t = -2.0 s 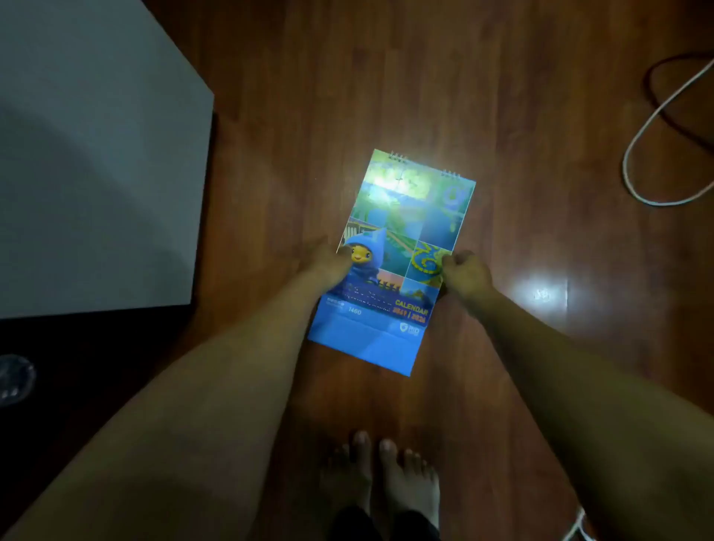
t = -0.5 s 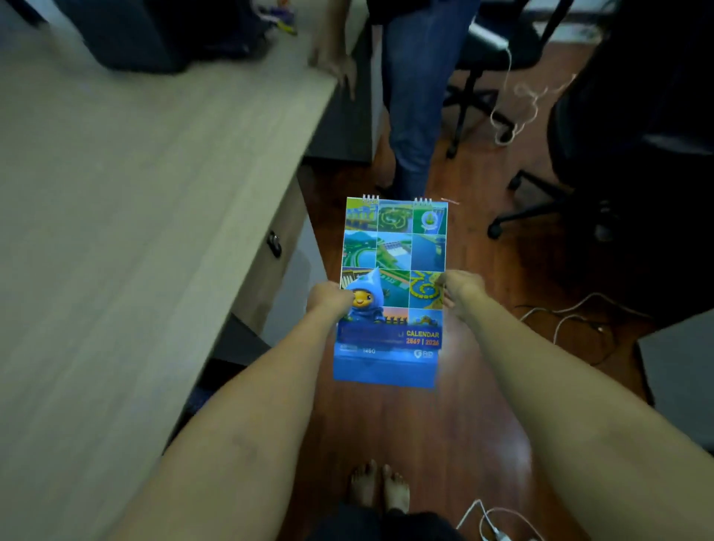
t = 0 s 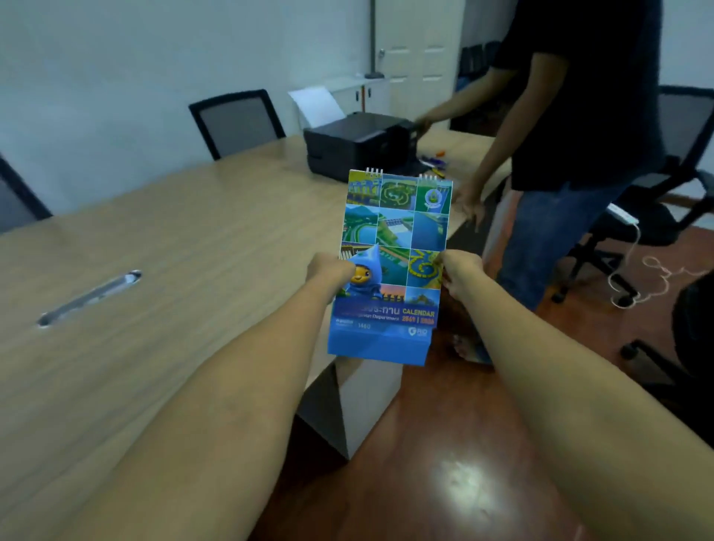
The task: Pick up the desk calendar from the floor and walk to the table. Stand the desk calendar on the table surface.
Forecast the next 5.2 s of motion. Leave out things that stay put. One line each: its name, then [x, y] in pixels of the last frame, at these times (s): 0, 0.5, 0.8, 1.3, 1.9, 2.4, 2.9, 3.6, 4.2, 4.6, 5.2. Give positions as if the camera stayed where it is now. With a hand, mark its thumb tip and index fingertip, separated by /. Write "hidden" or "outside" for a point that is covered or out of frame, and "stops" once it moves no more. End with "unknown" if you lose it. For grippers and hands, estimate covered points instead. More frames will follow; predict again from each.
blue spiral-bound desk calendar: [390, 263] [152, 273] [52, 296] [59, 311] [65, 311] [47, 284] [59, 296] [80, 318] [92, 319] [84, 321] [65, 328]
left hand: [349, 272]/[345, 273] [115, 293]/[116, 286] [7, 329]/outside [17, 338]/outside [9, 333]/[2, 349] outside outside [29, 342]/outside [16, 352]/[2, 345] outside/[12, 335] outside/[20, 348]
right hand: [438, 258]/[442, 255] [196, 256]/[199, 251] [115, 275]/[114, 270] [118, 287]/[115, 283] [117, 285]/[114, 283] [102, 251]/[94, 248] [120, 270]/[109, 261] [126, 285]/[123, 278] [116, 290]/[125, 275] [136, 287]/[131, 283] [114, 310]/[132, 285]

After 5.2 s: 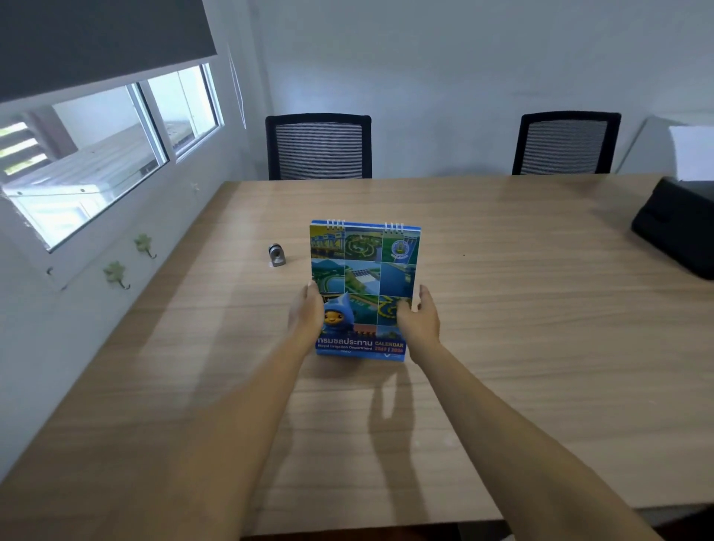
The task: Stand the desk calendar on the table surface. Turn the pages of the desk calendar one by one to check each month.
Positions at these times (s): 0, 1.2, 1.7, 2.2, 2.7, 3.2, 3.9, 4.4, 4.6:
blue spiral-bound desk calendar: [363, 292] [369, 308] [374, 309] [368, 307] [369, 306] [369, 303] [368, 297] stops
left hand: [311, 280]/[331, 288] [315, 298]/[316, 295] [312, 299]/[320, 298] [312, 303]/[314, 295] [313, 305]/[316, 303] [318, 293]/[325, 295] [333, 208]/[342, 218] [358, 239]/[349, 207] [359, 237]/[350, 211]
right hand: [400, 300]/[419, 283] [415, 289]/[424, 295] [425, 282]/[434, 295] [445, 224]/[429, 215] [399, 237]/[385, 213] [415, 306]/[415, 285] [413, 222]/[397, 208] [372, 245]/[381, 206] [373, 242]/[379, 213]

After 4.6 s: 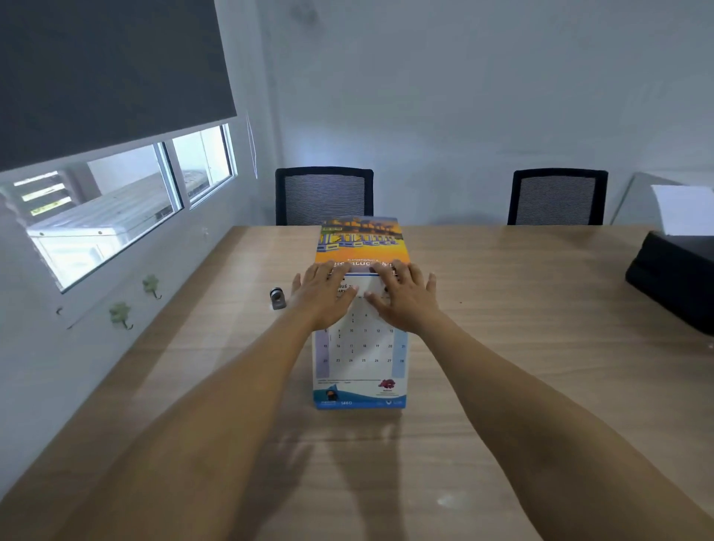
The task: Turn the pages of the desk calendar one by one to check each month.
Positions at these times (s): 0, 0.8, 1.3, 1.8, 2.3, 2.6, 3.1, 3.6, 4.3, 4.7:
blue spiral-bound desk calendar: [360, 339] [363, 344] [366, 346] [362, 345] [361, 343] [362, 341] [362, 341] [361, 357] [363, 352] [364, 348]
left hand: [354, 286]/[346, 260] [325, 294]/[305, 296] [306, 290]/[310, 299] [336, 273]/[338, 250] [343, 287]/[332, 259] [327, 339]/[294, 333] [335, 353]/[315, 353] [317, 377]/[309, 393] [318, 240]/[334, 252] [336, 262]/[339, 257]
right hand: [367, 291]/[374, 263] [400, 307]/[398, 307] [431, 299]/[424, 304] [397, 285]/[409, 242] [391, 288]/[403, 259] [403, 362]/[431, 341] [404, 384]/[409, 356] [411, 383]/[404, 388] [408, 268]/[399, 261] [388, 292]/[389, 258]

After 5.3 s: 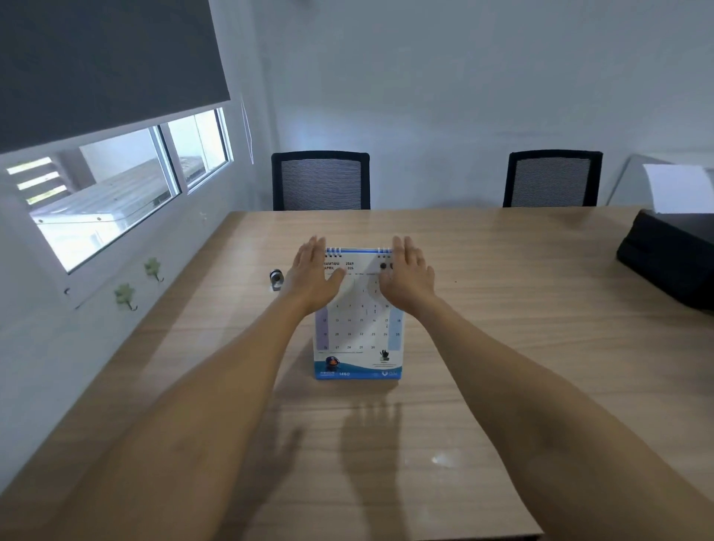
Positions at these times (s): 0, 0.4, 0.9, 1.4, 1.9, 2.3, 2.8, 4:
left hand: [343, 266]/[319, 236] [337, 300]/[330, 301] [313, 291]/[317, 319] [279, 253]/[327, 285] [334, 255]/[326, 231] [341, 265]/[327, 240] [337, 303]/[325, 294] [308, 214]/[329, 233]
right hand: [386, 272]/[398, 238] [396, 325]/[390, 318] [411, 322]/[401, 328] [433, 284]/[415, 285] [395, 275]/[398, 235] [395, 274]/[400, 242] [394, 317]/[389, 299] [396, 253]/[399, 222]

